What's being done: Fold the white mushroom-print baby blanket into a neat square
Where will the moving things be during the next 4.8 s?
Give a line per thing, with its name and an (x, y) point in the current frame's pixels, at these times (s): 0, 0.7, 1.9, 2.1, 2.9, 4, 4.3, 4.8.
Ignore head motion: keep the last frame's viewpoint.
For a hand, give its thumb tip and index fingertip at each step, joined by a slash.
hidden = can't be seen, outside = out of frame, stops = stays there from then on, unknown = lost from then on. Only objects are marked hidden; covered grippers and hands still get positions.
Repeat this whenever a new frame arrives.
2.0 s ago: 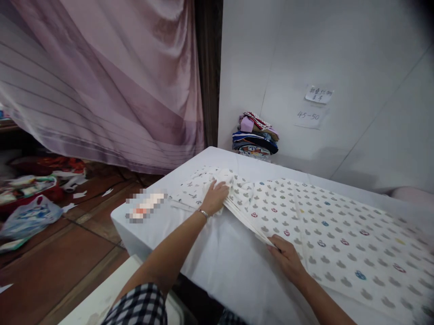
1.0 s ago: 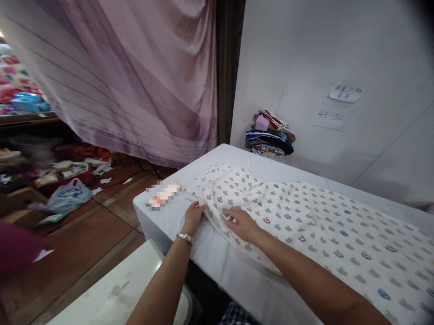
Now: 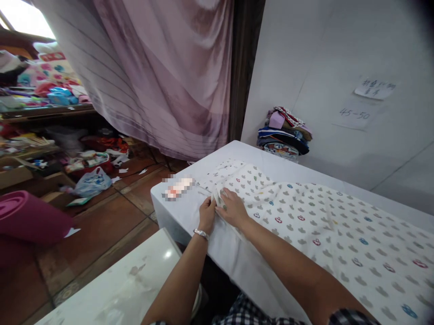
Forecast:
white mushroom-print baby blanket: (329, 230) (325, 226) (340, 232) (343, 230) (318, 211) (309, 195) (309, 191) (302, 186)
left hand: (217, 198)/(218, 198) (213, 197)/(216, 199) (244, 258)/(252, 256) (247, 265)/(253, 265) (205, 179)/(207, 182) (199, 183)/(201, 186) stops
right hand: (217, 208)/(218, 196) (217, 204)/(214, 205) (273, 173)/(270, 174) (261, 178)/(260, 175) (277, 140)/(277, 132) (233, 183)/(230, 179) (238, 163)/(233, 162) (232, 163)/(229, 163)

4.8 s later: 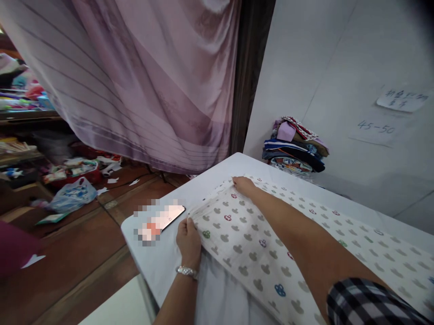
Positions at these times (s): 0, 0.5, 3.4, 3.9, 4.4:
white mushroom-print baby blanket: (346, 235) (348, 243) (339, 259) (359, 276) (409, 316)
right hand: (237, 185)/(233, 184) (229, 196)/(228, 185) unknown

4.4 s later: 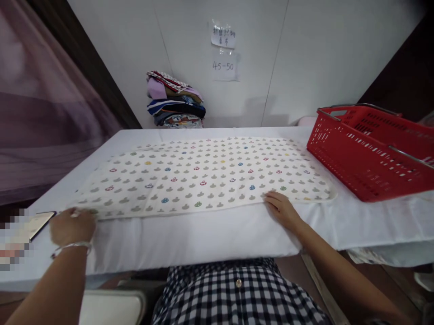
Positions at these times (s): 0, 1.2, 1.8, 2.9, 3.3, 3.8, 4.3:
white mushroom-print baby blanket: (207, 172) (215, 174) (215, 173) (211, 174) (220, 174) stops
left hand: (99, 203)/(91, 206) (196, 206)/(198, 205) (197, 215)/(199, 213) (194, 212)/(202, 207) (193, 213)/(199, 209) (166, 213)/(173, 210) (146, 216)/(153, 214)
right hand: (269, 203)/(263, 200) (240, 199)/(236, 200) (242, 206)/(237, 207) (238, 209)/(235, 211) (222, 212)/(216, 213) (212, 212)/(207, 213) (208, 216)/(205, 218)

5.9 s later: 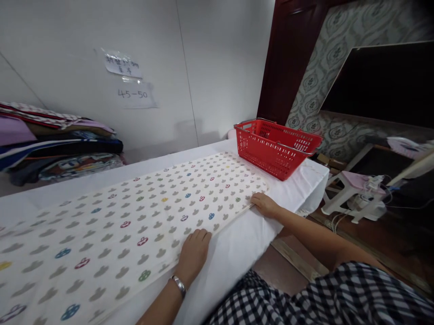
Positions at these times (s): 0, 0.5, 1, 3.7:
white mushroom-print baby blanket: (139, 219) (138, 220) (137, 222) (171, 212)
right hand: (257, 204)/(251, 205) (266, 193)/(264, 196) (266, 189)/(261, 190) (203, 248)/(195, 238)

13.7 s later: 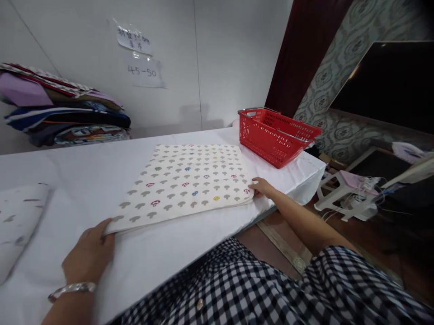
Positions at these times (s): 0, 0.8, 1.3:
left hand: (113, 227)/(110, 220) (103, 230)/(102, 219) (101, 201)/(96, 190)
right hand: (247, 186)/(251, 181) (254, 204)/(242, 198) (246, 199)/(243, 199)

